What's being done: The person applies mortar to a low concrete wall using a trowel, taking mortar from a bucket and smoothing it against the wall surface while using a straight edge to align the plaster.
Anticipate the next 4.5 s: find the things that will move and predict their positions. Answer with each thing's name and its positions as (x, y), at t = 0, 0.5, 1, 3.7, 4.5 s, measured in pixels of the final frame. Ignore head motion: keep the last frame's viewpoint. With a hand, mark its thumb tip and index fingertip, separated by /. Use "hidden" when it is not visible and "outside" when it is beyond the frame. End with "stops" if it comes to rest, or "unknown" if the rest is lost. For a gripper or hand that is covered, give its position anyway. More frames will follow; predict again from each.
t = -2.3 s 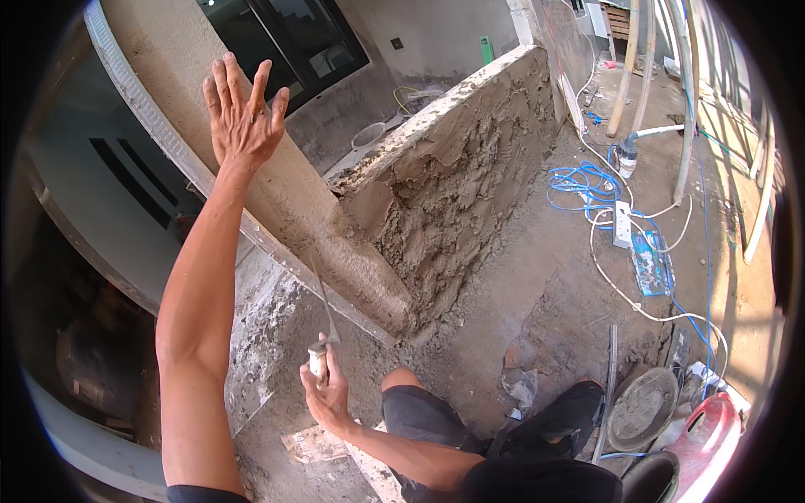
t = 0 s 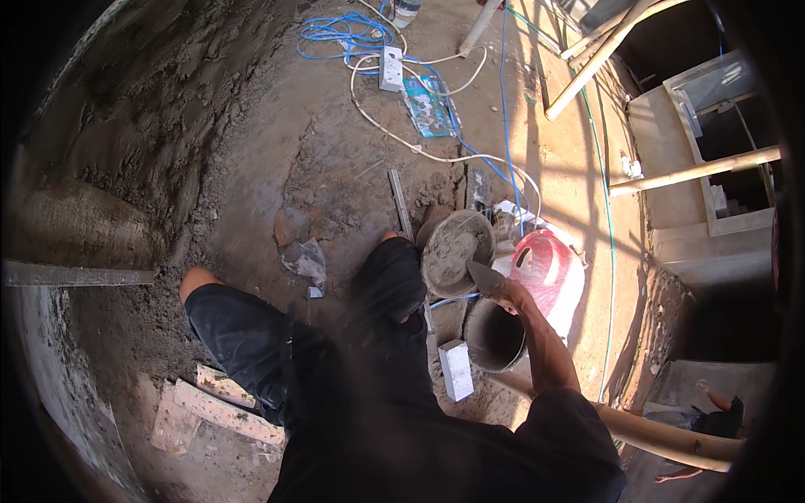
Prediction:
pointed steel trowel with white handle: (489, 283) (434, 267) (460, 282) (467, 287) (208, 120)
right hand: (495, 302)/(495, 297) (426, 266)/(431, 285) (461, 294)/(462, 308) (463, 303)/(462, 313) (196, 126)/(230, 117)

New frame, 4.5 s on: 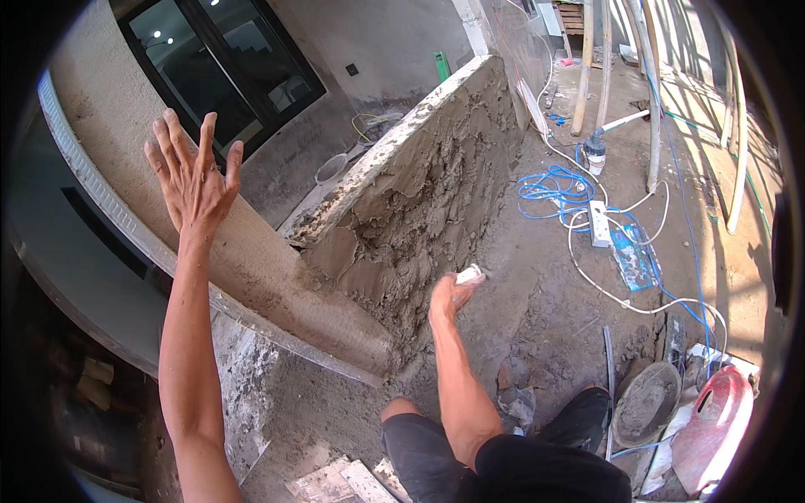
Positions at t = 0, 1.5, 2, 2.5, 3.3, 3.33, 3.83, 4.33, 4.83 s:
pointed steel trowel with white handle: (475, 273) (638, 426) (638, 438) (653, 430) (532, 289) (528, 269) (460, 321) (447, 285) (411, 290)
right hand: (466, 276)/(492, 273) (632, 432)/(636, 444) (631, 449)/(632, 462) (645, 445)/(641, 454) (525, 284)/(533, 281) (512, 272)/(521, 268) (464, 339)/(455, 342) (459, 280)/(445, 298) (415, 282)/(409, 300)

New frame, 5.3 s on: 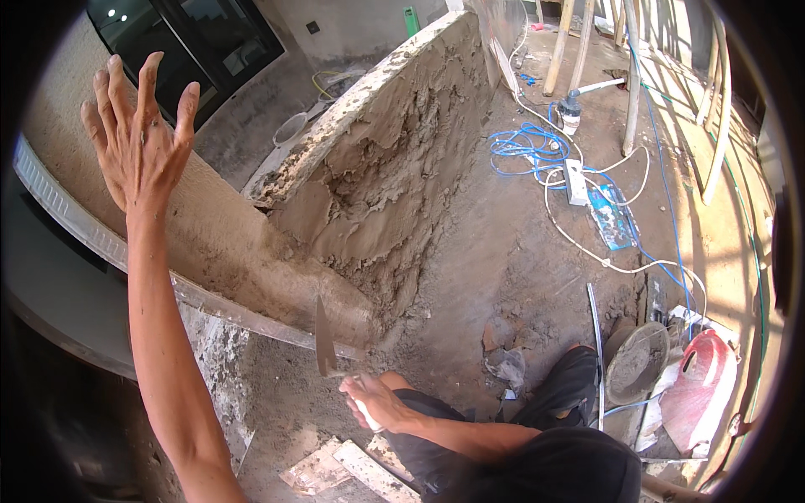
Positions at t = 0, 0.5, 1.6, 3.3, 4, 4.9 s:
pointed steel trowel with white handle: (330, 360) (412, 281) (333, 347) (661, 387) (650, 364) (626, 383)
right hand: (350, 372)/(348, 383) (421, 281)/(411, 297) (352, 359)/(355, 373) (655, 407)/(666, 407) (647, 374)/(647, 376) (622, 394)/(618, 412)

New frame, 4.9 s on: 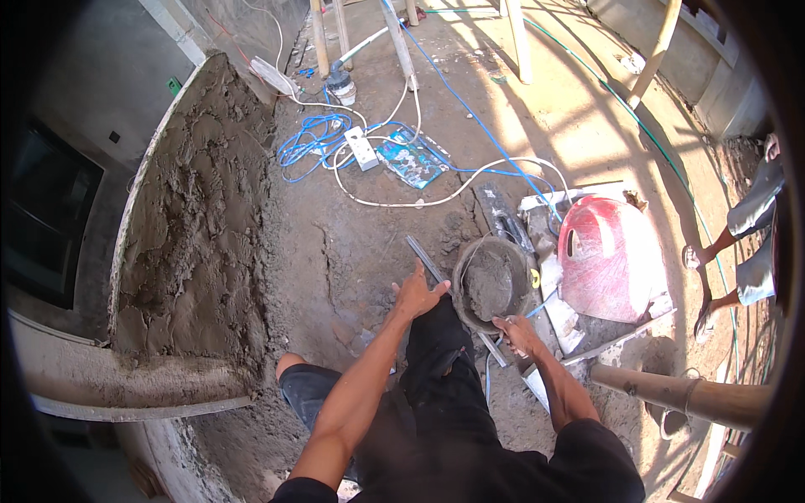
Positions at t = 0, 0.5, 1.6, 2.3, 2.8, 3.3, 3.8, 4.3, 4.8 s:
pointed steel trowel with white handle: (494, 308) (499, 307) (161, 345) (184, 313) (139, 331) (199, 372) (538, 310) (506, 301) (508, 302)
left hand: (442, 287)/(415, 264) (73, 263)/(45, 249) unknown
right hand: (495, 321)/(504, 338) (508, 320)/(507, 333) (170, 372)/(171, 347) (194, 305)/(189, 323) (133, 318)/(144, 335) (212, 376)/(228, 383) (540, 329)/(556, 321) (507, 308)/(514, 304) (510, 319)/(523, 318)

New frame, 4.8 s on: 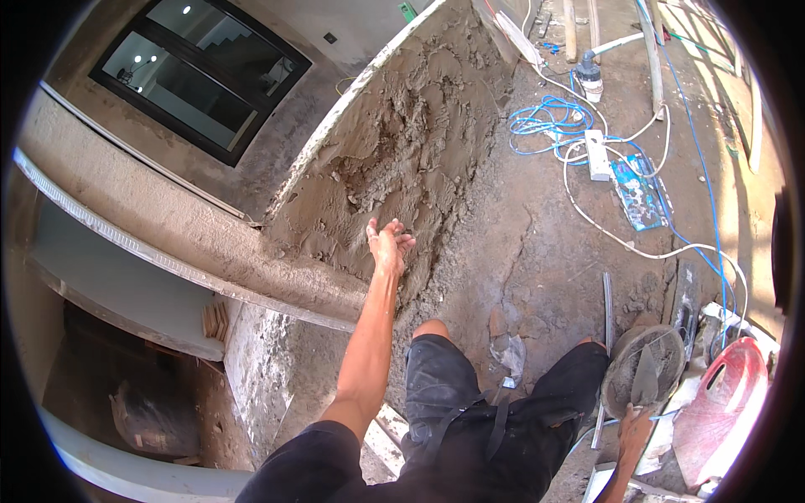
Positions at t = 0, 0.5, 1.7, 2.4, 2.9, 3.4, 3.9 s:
pointed steel trowel with white handle: (643, 392) (639, 404) (626, 395) (643, 417) (667, 375) (450, 222) (382, 284)
left hand: (399, 222)/(383, 218) (402, 199)/(407, 197) (622, 355)/(625, 339) (513, 221)/(495, 172) (154, 154)/(132, 143) (166, 158)/(144, 141) (168, 159)/(148, 143)
right hand: (633, 409)/(641, 415) (626, 420)/(637, 424) (619, 399)/(626, 407) (636, 430)/(629, 444) (656, 398)/(653, 384) (439, 223)/(453, 215) (377, 310)/(381, 307)

